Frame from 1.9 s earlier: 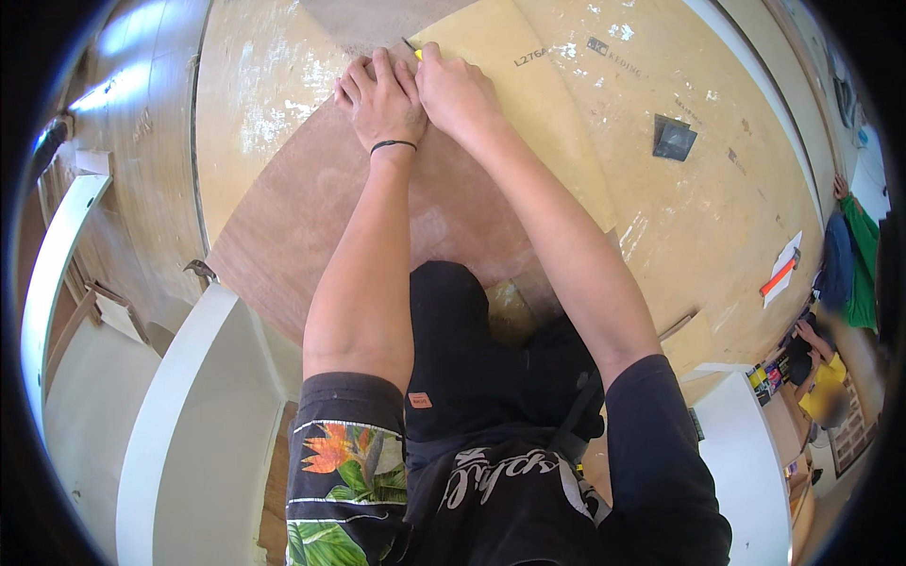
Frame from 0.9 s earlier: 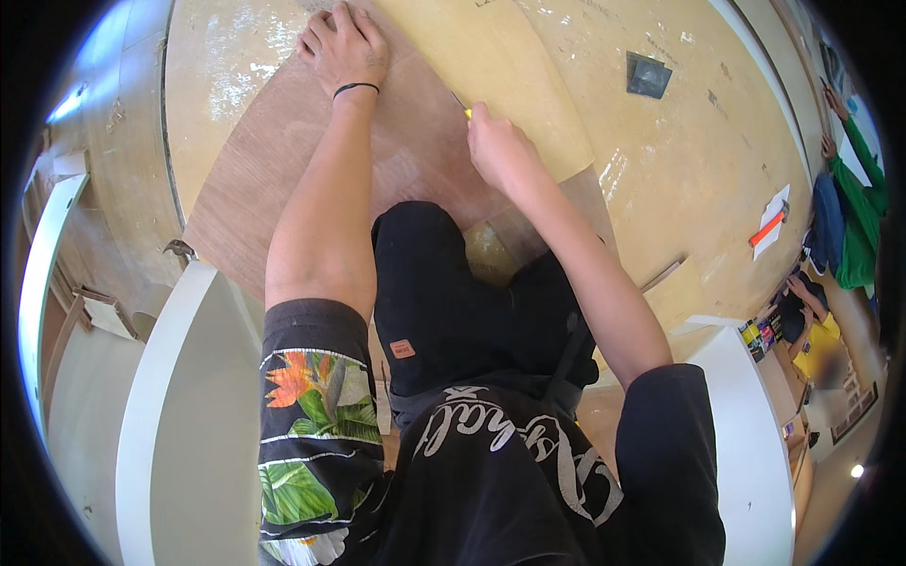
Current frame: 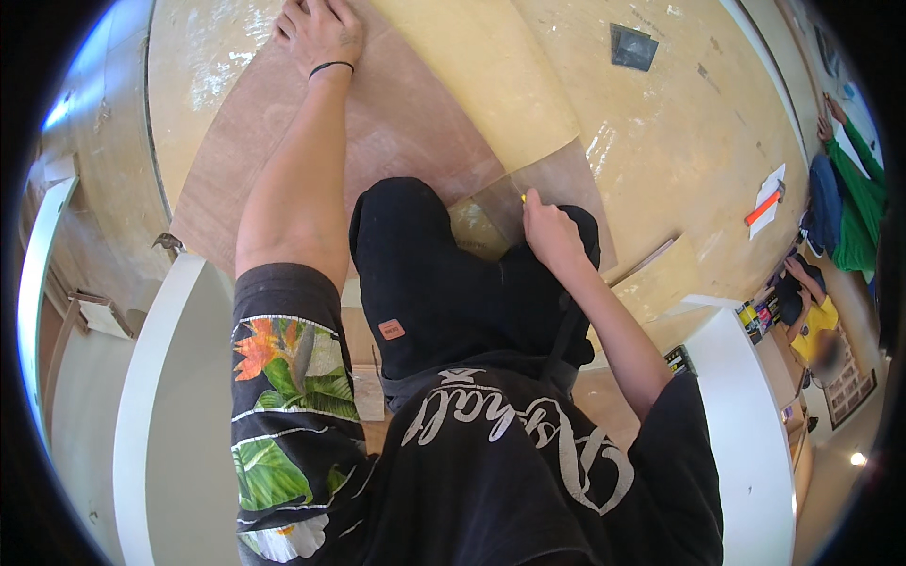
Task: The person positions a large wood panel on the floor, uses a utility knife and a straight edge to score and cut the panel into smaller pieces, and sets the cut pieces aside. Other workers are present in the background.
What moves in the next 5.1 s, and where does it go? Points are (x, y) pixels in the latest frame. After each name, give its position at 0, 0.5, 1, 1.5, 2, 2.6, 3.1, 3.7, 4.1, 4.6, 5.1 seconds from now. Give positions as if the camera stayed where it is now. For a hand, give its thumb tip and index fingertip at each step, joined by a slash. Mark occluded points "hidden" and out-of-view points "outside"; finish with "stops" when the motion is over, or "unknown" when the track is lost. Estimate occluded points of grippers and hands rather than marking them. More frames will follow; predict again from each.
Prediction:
yellow utility knife: (525, 200) (399, 7) outside outside (432, 69) (496, 156) (520, 195) (521, 207) (438, 49) outside outside
left hand: outside outside outside outside outside outside (327, 2)/outside (316, 4)/outside (329, 10)/(312, 2) (337, 4)/outside (340, 0)/outside
right hand: (528, 207)/(536, 205) (398, 19)/(412, 16) outside (338, 2)/outside (435, 82)/(446, 81) (499, 166)/(509, 164) (524, 206)/(533, 205) (520, 225)/(529, 216) (439, 63)/(449, 58) (356, 0)/outside (351, 2)/(372, 1)

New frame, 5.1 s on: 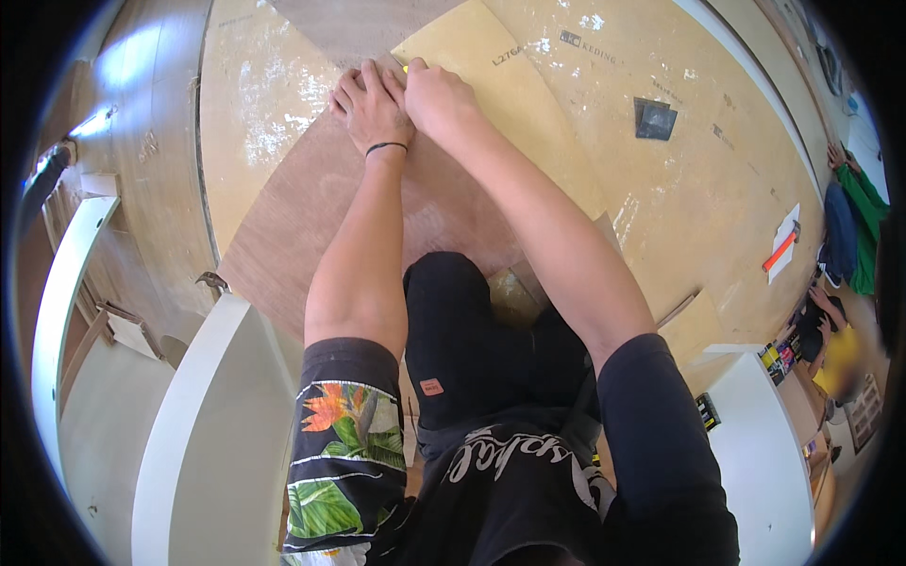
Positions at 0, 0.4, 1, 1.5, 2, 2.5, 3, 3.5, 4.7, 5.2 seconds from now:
yellow utility knife: (406, 69) (485, 177) (553, 263) (571, 285) (617, 231) (713, 314) (690, 431) (667, 492) (577, 433) (599, 421)
large reddish plywood panel: (361, 205) (361, 205) (361, 205) (361, 205) (361, 205) (361, 205) (361, 205) (361, 205) (361, 205) (335, 193)
yellow veneer sheet piece: (512, 108) (512, 108) (512, 108) (512, 108) (507, 120) (584, 149) (591, 273) (564, 318) (607, 408) (607, 408)
left hand: (391, 75)/(372, 66) (389, 72)/(373, 62) (384, 71)/(366, 61) (387, 70)/(370, 59) (386, 73)/(369, 62) (386, 72)/(369, 62) (420, 85)/(379, 63) (509, 378)/(523, 342) (554, 382)/(555, 354) (371, 306)/(365, 298)
right hand: (402, 80)/(420, 78) (484, 167)/(492, 162) (545, 259)/(555, 257) (562, 281)/(572, 281) (591, 210)/(605, 215) (699, 280)/(714, 282) (670, 370)/(680, 366) (666, 399)/(659, 391) (573, 395)/(574, 396) (584, 361)/(589, 356)

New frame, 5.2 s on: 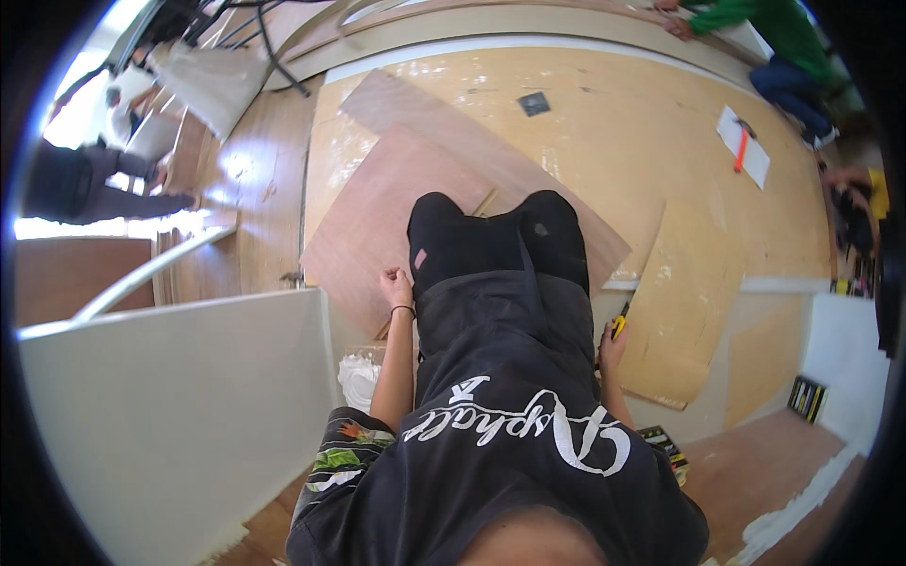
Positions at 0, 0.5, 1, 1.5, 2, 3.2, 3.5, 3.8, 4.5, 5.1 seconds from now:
yellow utility knife: (619, 325) (633, 253) (585, 240) stops
large reddish plywood panel: (382, 219) (394, 226) (405, 229) (399, 232) (427, 207) (465, 215) (440, 207) stops
left hand: (398, 268)/(395, 267) (382, 296)/(378, 302) (338, 317)/(341, 328) (327, 315)/(334, 327) (360, 303)/(375, 305) (406, 267)/(418, 278) (397, 251)/(408, 260) (396, 256)/(401, 264) (427, 149)/(412, 135) (384, 227)/(376, 244)
right hand: (609, 324)/(615, 322) (620, 245)/(629, 242) (583, 206)/(587, 203) (448, 233)/(456, 240) (468, 181)/(473, 176) (465, 139)/(481, 129) (450, 146)/(459, 122) (456, 153)/(466, 129) (459, 153)/(466, 131) (466, 148)/(473, 132)

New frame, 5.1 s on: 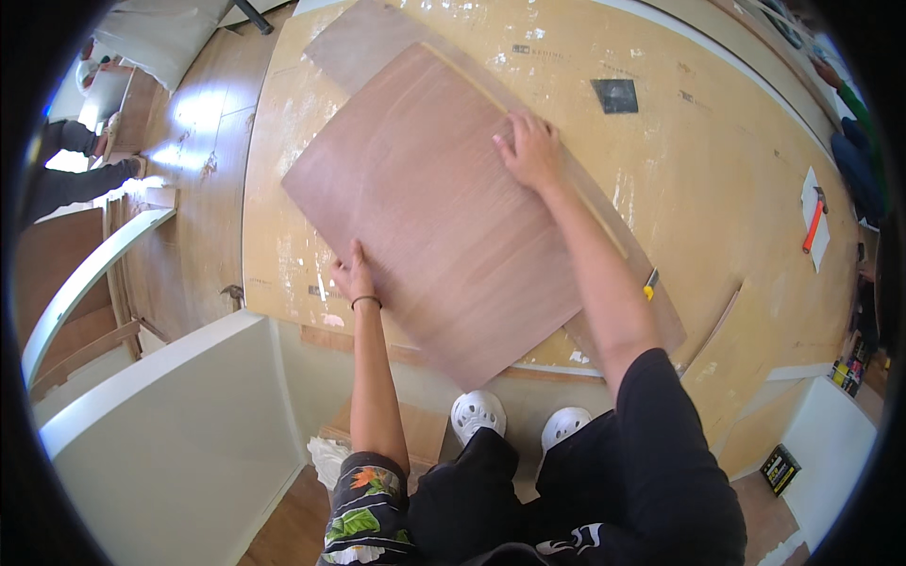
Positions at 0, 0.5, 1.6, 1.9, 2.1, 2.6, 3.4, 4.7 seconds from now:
yellow utility knife: (648, 291) (648, 291) (648, 291) (648, 291) (648, 291) (639, 318) (454, 62) (440, 62)
large reddish plywood panel: (442, 209) (448, 207) (456, 223) stops
left hand: (356, 240)/(345, 257) (369, 237)/(349, 253) (461, 94)/(439, 73) (456, 89)/(437, 76) (424, 55)/(408, 47) (424, 64)/(412, 61) stops
right hand: (498, 140)/(513, 114) (513, 138)/(529, 116) (524, 156)/(539, 121) (527, 153)/(539, 121) (526, 148)/(541, 118) (633, 322)/(650, 320) (459, 62)/(464, 57) (436, 58)/(446, 65)

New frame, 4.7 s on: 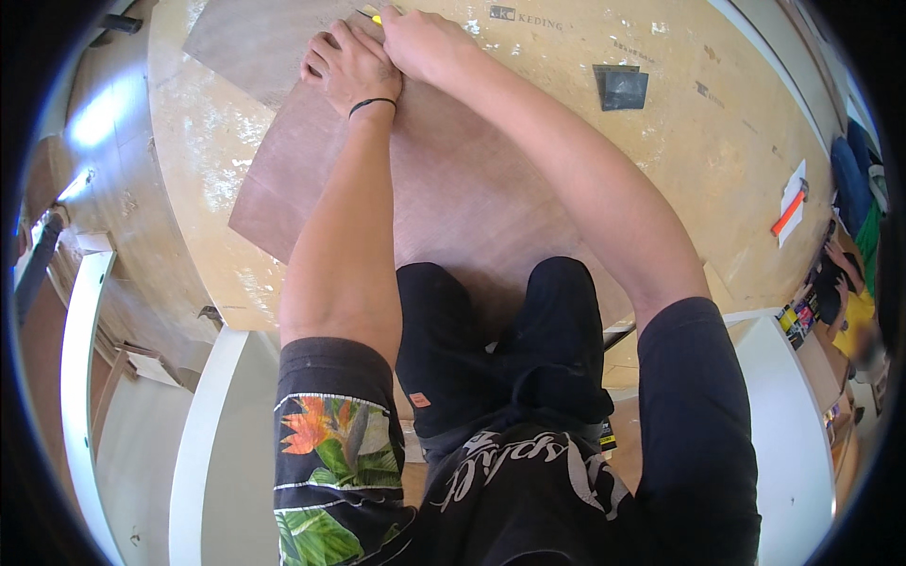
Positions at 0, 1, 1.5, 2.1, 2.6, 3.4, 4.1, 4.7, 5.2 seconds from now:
yellow utility knife: (378, 20) (507, 128) (581, 222) (610, 272) (609, 261) (377, 15) (434, 63) (567, 205) (620, 284)
right hand: (373, 29)/(388, 29) (504, 141)/(510, 128) (579, 234)/(583, 223) (608, 284)/(615, 276) (600, 271)/(608, 256) (382, 31)/(395, 22) (440, 76)/(450, 69) (564, 214)/(573, 206) (618, 293)/(625, 289)

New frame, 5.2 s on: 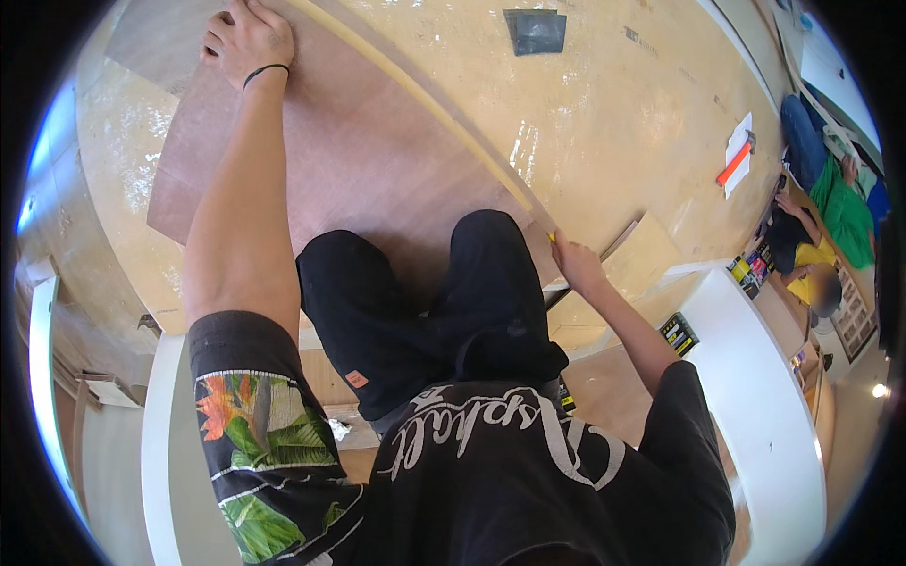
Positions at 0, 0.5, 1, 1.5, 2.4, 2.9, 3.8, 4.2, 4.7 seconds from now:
yellow utility knife: (552, 238) (412, 70) outside outside (423, 95) (505, 181) (554, 240) (307, 4) outside
left hand: (254, 7)/(242, 4) (257, 8)/(244, 5) (258, 8)/(244, 6) (269, 12)/(243, 6) (256, 3)/(246, 3) (250, 2)/(238, 1) (254, 7)/(240, 8) (258, 9)/(245, 7) (272, 4)/(247, 3)
right hand: (553, 248)/(560, 244) (411, 87)/(419, 74) (289, 9)/outside (257, 9)/outside (427, 113)/(438, 104) (507, 195)/(515, 184) (547, 239)/(553, 229) (306, 18)/(323, 16) (282, 4)/outside

